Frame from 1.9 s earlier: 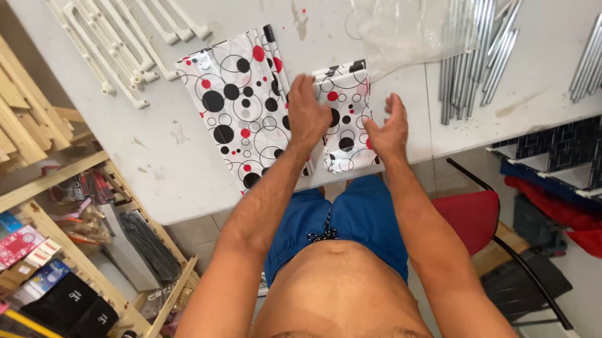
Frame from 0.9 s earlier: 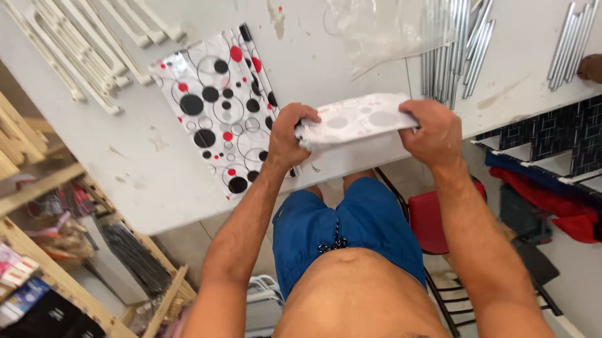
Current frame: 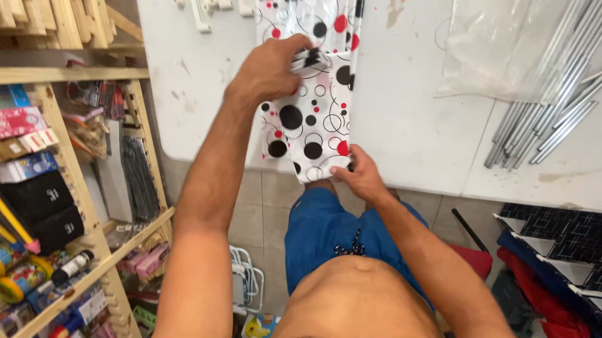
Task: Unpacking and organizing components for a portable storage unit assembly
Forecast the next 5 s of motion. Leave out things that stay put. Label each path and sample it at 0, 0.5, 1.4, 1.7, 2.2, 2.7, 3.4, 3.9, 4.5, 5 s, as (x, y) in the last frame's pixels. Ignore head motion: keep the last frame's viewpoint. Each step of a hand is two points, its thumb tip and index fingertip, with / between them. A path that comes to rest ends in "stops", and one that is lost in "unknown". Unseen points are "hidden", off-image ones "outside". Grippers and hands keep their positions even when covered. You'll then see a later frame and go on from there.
small folded dotted fabric: (322, 115) (303, 89) (414, 128) (442, 150) hidden hidden hidden hidden hidden hidden
large folded dotted fabric: (287, 99) (308, 75) (431, 116) (463, 141) (515, 154) (551, 187) (518, 184) (493, 181) (490, 171) (468, 179)
clear plastic bag: (503, 47) (503, 47) (503, 47) (503, 47) (503, 47) (526, 39) outside outside (583, 39) (535, 47)
left hand: (297, 87)/(309, 46) (285, 111)/(273, 104) (375, 141)/(386, 108) (414, 168)/(423, 133) (457, 195)/(468, 168) (476, 86)/(479, 85) (532, 109)/(534, 108) (547, 135)/(544, 139) (521, 117)/(518, 117) (478, 150)/(481, 149)
right hand: (333, 167)/(343, 149) (323, 111)/(345, 101) (412, 147)/(425, 134) (447, 178)/(453, 167) (476, 174)/(478, 167) (521, 217)/(521, 219) (507, 203)/(506, 214) (493, 177)/(491, 155) (483, 174)/(481, 154) (460, 159)/(453, 150)

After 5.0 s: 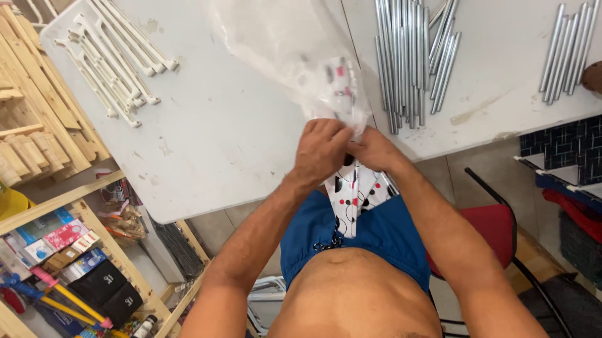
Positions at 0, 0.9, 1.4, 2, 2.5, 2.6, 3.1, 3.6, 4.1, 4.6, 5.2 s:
large folded dotted fabric: (350, 161) (318, 127) (315, 121) (302, 110) (282, 117) (279, 135) (233, 141) (234, 162) (259, 137) (257, 131) (238, 119)
clear plastic bag: (293, 52) (277, 58) (257, 57) (243, 60) (196, 68) (193, 76) (120, 108) (160, 91) (190, 84) (197, 83) (174, 97)
left hand: (345, 134)/(348, 131) (300, 131)/(301, 128) (288, 123)/(290, 117) (291, 139)/(294, 134) (263, 139)/(264, 135) (245, 130)/(244, 125) (229, 155)/(229, 152) (247, 136)/(250, 133) (252, 146)/(247, 142) (258, 144)/(254, 135) (240, 142)/(233, 130)
right hand: (344, 145)/(342, 138) (344, 155)/(346, 142) (350, 156)/(347, 140) (345, 145)/(344, 133) (332, 162)/(330, 142) (328, 167)/(327, 143) (273, 177)/(278, 152) (266, 185)/(269, 161) (291, 179)/(298, 162) (290, 174)/(298, 157) (277, 159)/(282, 143)

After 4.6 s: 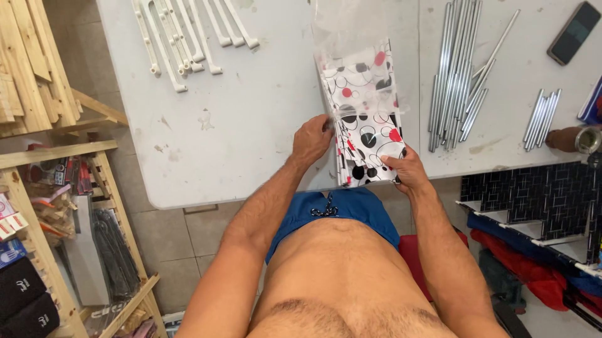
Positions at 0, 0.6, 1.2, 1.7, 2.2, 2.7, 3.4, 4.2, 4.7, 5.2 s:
large folded dotted fabric: (362, 115) (348, 100) (347, 103) (331, 106) (318, 102) (324, 98) (367, 71) (329, 57) stops
clear plastic bag: (354, 54) (336, 58) (330, 64) (295, 69) (292, 83) (301, 78) (363, 72) (336, 70) stops
left hand: (334, 132)/(330, 123) (329, 124)/(314, 114) (330, 127)/(332, 126) (331, 140)/(324, 133) (350, 160)/(345, 156) (351, 133)/(339, 120) (358, 146)/(358, 140) (352, 149)/(349, 143) (431, 132)/(423, 122) (450, 113)/(436, 107)
right hand: (376, 160)/(385, 146) (370, 143)/(378, 130) (384, 138)/(368, 140) (361, 140)/(362, 134) (346, 135)/(359, 123) (348, 134)/(360, 124) (368, 110)/(393, 93) (381, 157)/(384, 149) (478, 80)/(489, 87) (483, 73)/(500, 65)

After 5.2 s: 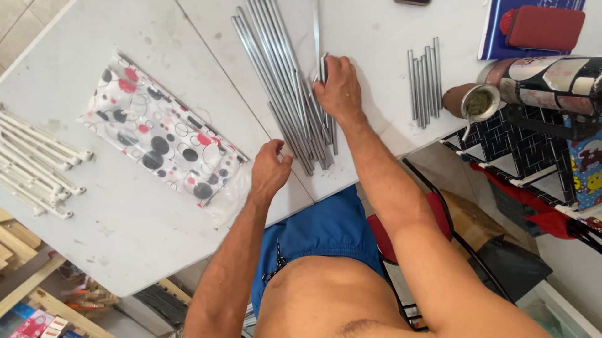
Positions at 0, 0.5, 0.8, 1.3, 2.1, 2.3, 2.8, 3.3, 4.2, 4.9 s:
bunch of long metal rods: (290, 84) (290, 84) (290, 84) (300, 82) (315, 83) (311, 82) (291, 77) (272, 72) (284, 73) (307, 182)
bunch of short metal rods: (424, 83) (413, 72) (388, 80) (322, 101) hidden hidden hidden hidden hidden hidden
left hand: (288, 153)/(282, 143) (289, 142)/(280, 131) (293, 132)/(276, 120) (304, 113)/(293, 103) (321, 113)/(306, 96) (322, 113)/(304, 94) (298, 104)/(292, 78) (260, 53)/(265, 59) (305, 119)/(259, 76) (295, 239)/(285, 208)
right hand: (317, 80)/(331, 61) (406, 88)/(432, 65) (384, 90)/(390, 83) (309, 93)/(324, 90) (297, 100)/(313, 101) (296, 98)/(308, 97) (276, 97)/(282, 77) (254, 89)/(258, 62) (257, 113)/(276, 82) (295, 219)/(301, 201)

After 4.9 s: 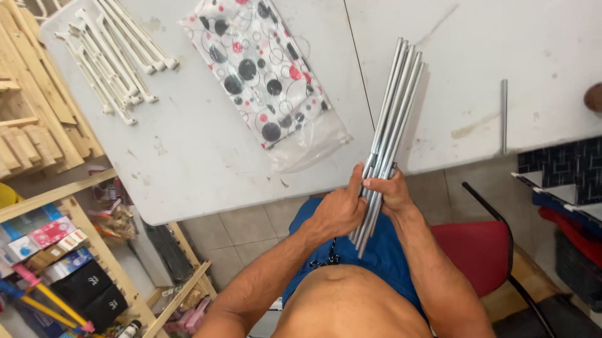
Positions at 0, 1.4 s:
bunch of long metal rods: (388, 146) (371, 203)
left hand: (364, 199)/(360, 164) (303, 168)/(294, 149)
right hand: (360, 185)/(371, 169) (361, 249)/(368, 225)

